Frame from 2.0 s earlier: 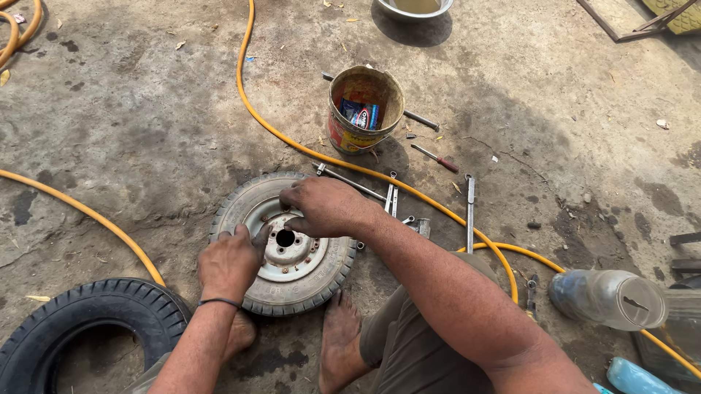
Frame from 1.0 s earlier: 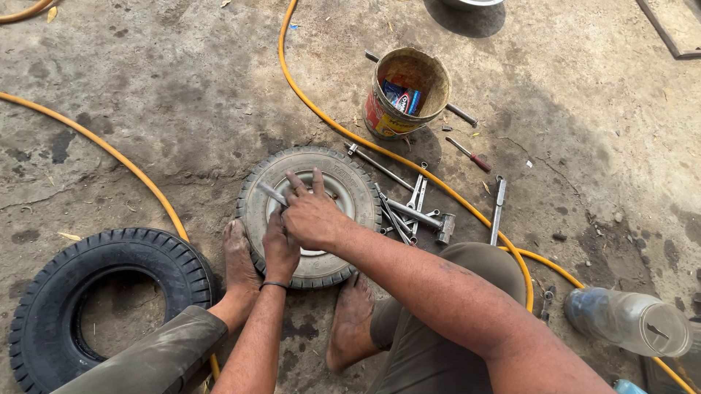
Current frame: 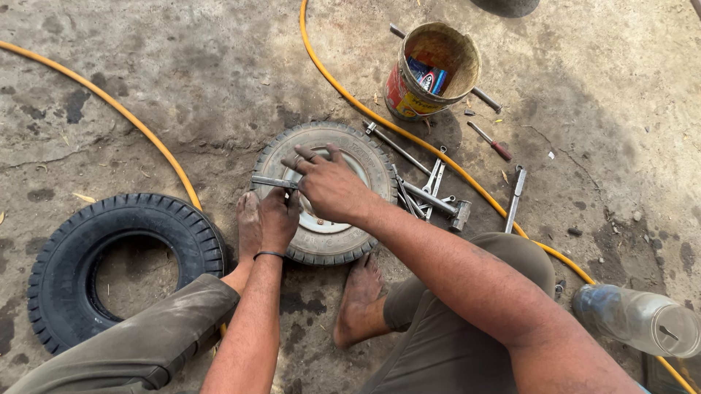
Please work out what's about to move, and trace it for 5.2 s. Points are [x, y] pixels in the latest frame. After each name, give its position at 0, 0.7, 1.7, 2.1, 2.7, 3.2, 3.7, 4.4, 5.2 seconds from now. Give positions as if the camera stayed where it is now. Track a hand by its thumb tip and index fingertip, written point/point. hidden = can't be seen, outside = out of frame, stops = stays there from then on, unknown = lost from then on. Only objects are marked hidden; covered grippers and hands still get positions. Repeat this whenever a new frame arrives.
small T-handle socket wrench: [278, 184] [290, 175] [289, 183] [283, 202] [291, 184] [289, 188] [301, 187] [306, 206] [293, 159]
left hand: [296, 192]/[294, 194] [306, 201]/[304, 199] [311, 197]/[308, 195] [307, 192]/[305, 185] [307, 198]/[309, 192] [311, 199]/[310, 193] [306, 191]/[306, 178] [310, 198]/[301, 200] [305, 183]/[272, 151]
right hand: [315, 189]/[311, 179] [299, 181]/[302, 153] [305, 184]/[306, 152] [308, 190]/[302, 181] [306, 182]/[301, 161] [305, 195]/[304, 163] [322, 190]/[317, 175] [332, 168]/[333, 155] [347, 165]/[349, 147]

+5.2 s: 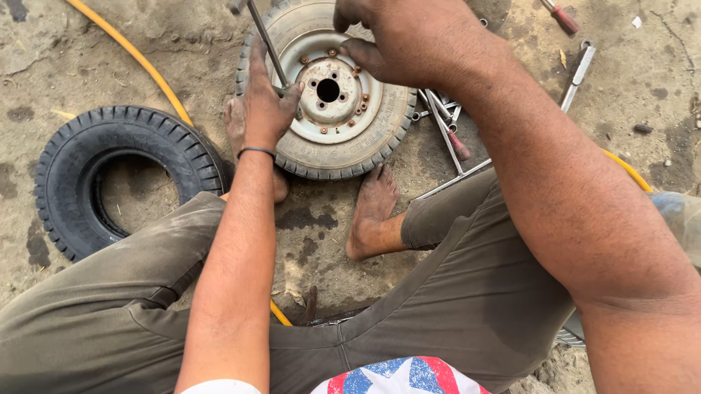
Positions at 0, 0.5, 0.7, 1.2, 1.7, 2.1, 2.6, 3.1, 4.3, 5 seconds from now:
small T-handle socket wrench: [266, 44] [263, 30] [263, 27] [212, 43] stops
large T-handle socket wrench: [452, 153] [452, 153] [452, 153] [452, 153] [452, 153] [452, 153] [452, 153] [452, 153] [452, 153] [451, 111]
small rusty nuts: [363, 105] [363, 105] [363, 105] [363, 105] [363, 105] [363, 105] [354, 88] [344, 67] hidden hidden
left hand: [300, 83]/[254, 39] [280, 92]/[295, 74] [276, 67]/[279, 58] [295, 109]/[294, 105] [292, 109]/[287, 100] [329, 107]/[330, 97] [320, 101]/[315, 96] [318, 50]/[319, 45] [300, 50]/[304, 42] [222, 67]/[219, 60]

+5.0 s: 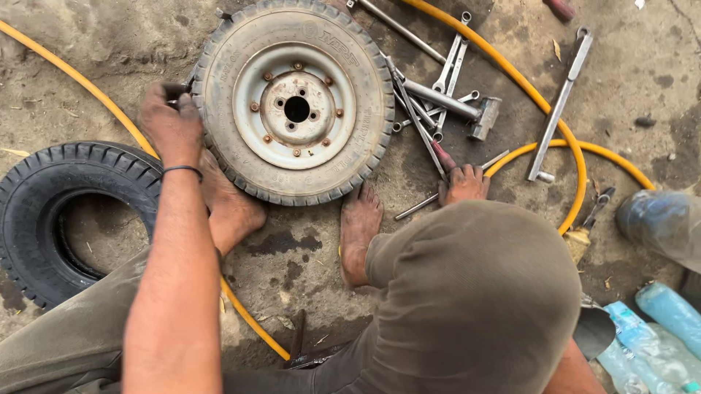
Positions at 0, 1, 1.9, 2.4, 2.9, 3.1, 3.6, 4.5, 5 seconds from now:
large T-handle socket wrench: [434, 155] [293, 64] [263, 123] [262, 156] [291, 117] [290, 102] [296, 117] [261, 171] [254, 162]
left hand: [188, 100]/[183, 93] [216, 109]/[208, 104] [203, 114]/[180, 111] [141, 125]/[129, 123] [296, 64]/[277, 75] [300, 78]/[276, 97] [311, 128]/[297, 124] [299, 172]/[319, 177] [240, 105]/[222, 78]
right hand: [439, 185]/[455, 174] [344, 79]/[346, 75] [315, 129]/[329, 130] [282, 159]/[293, 141] [337, 148]/[350, 121] [357, 62]/[363, 56] [341, 62]/[348, 61] [175, 170]/[139, 63] [286, 199]/[285, 150]

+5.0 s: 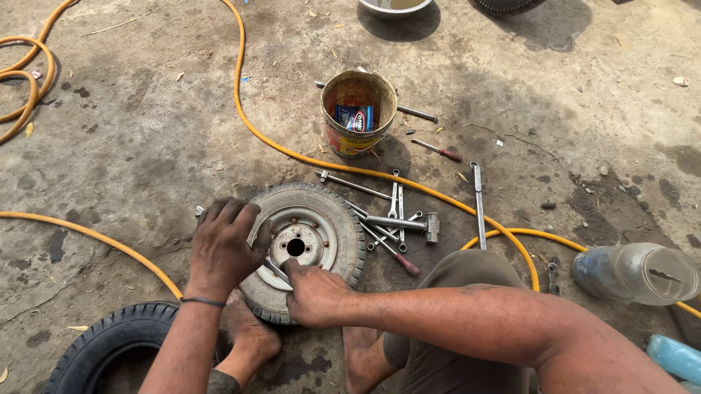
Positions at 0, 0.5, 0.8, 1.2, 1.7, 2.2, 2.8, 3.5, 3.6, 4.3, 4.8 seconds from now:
large T-handle socket wrench: [274, 266] [284, 255] [281, 254] [280, 276] [280, 261] [281, 246] [284, 288] [261, 272] [259, 267] [285, 274] [301, 270]
left hand: [265, 231]/[255, 217] [283, 277]/[260, 280] [270, 288]/[269, 298] [333, 286]/[336, 288] [267, 221]/[257, 224] [278, 284]/[262, 286] [331, 296]/[330, 288] [243, 234]/[228, 245] [242, 243]/[224, 259] [331, 299]/[341, 307] [304, 286]/[304, 272]
right hand: [296, 297]/[292, 263] [302, 217]/[299, 213] [291, 243]/[282, 191] [201, 281]/[183, 207] [297, 287]/[294, 258] [288, 220]/[281, 199] [199, 282]/[201, 208] [284, 292]/[282, 281] [281, 278]/[286, 270] [252, 256]/[261, 193] [287, 287]/[285, 262]

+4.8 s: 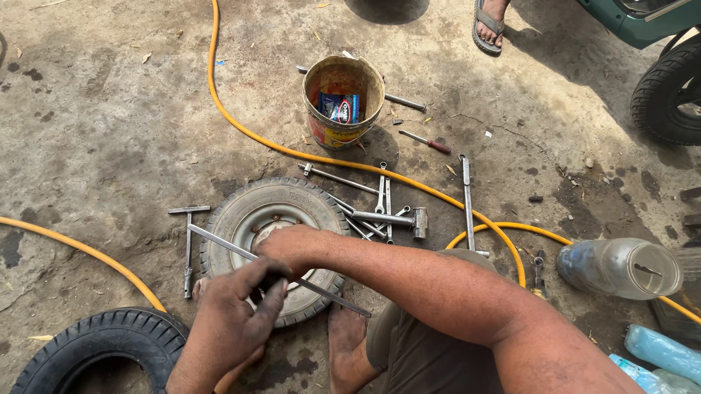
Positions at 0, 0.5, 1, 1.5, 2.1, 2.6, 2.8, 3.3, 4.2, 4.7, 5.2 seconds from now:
large T-handle socket wrench: [279, 271] [262, 245] [247, 247] [255, 245] [268, 244] [264, 244] [267, 241] [257, 245] [258, 244] [301, 244] [266, 265]
left hand: [282, 292]/[282, 276] [261, 281]/[242, 281] [267, 284]/[252, 273] [246, 281]/[231, 287] [280, 283]/[262, 269] [247, 283]/[248, 291] [248, 281]/[251, 284] [243, 283]/[236, 268] [255, 281]/[253, 253] [286, 227]/[273, 216] [270, 227]/[277, 231]
right hand: [266, 289]/[264, 262] [268, 204]/[263, 194] [243, 260]/[240, 227] [254, 261]/[245, 257] [265, 260]/[252, 236] [269, 236]/[285, 207] [245, 263]/[294, 245] [257, 259]/[263, 227] [291, 216]/[284, 179] unknown

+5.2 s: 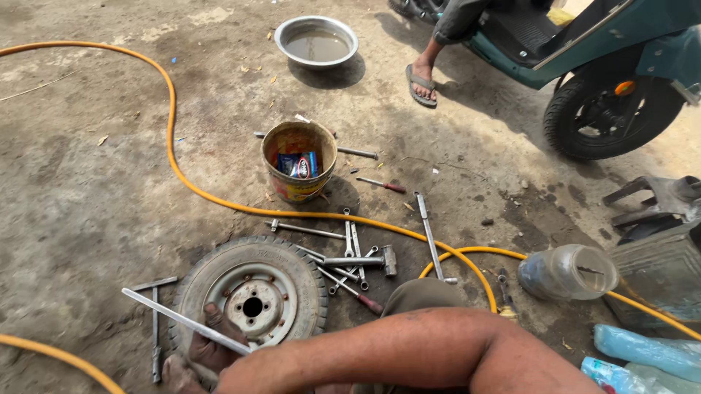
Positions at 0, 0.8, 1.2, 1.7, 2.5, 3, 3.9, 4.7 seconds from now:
large T-handle socket wrench: [225, 340] [212, 328] [255, 325] [252, 328] [230, 316] [235, 314] [244, 313] [230, 366]
left hand: [227, 297]/[235, 300] [226, 306]/[230, 319] [248, 301]/[248, 315] [255, 306]/[248, 309] [259, 310]/[255, 310] [248, 297]/[244, 319] [261, 302]/[247, 319] [264, 346]/[258, 332]
right hand: outside outside/[260, 393] outside [201, 352]/[252, 315] [234, 368]/[250, 340] [261, 383]/[293, 343] [230, 315]/[275, 320] [250, 355]/[223, 346]

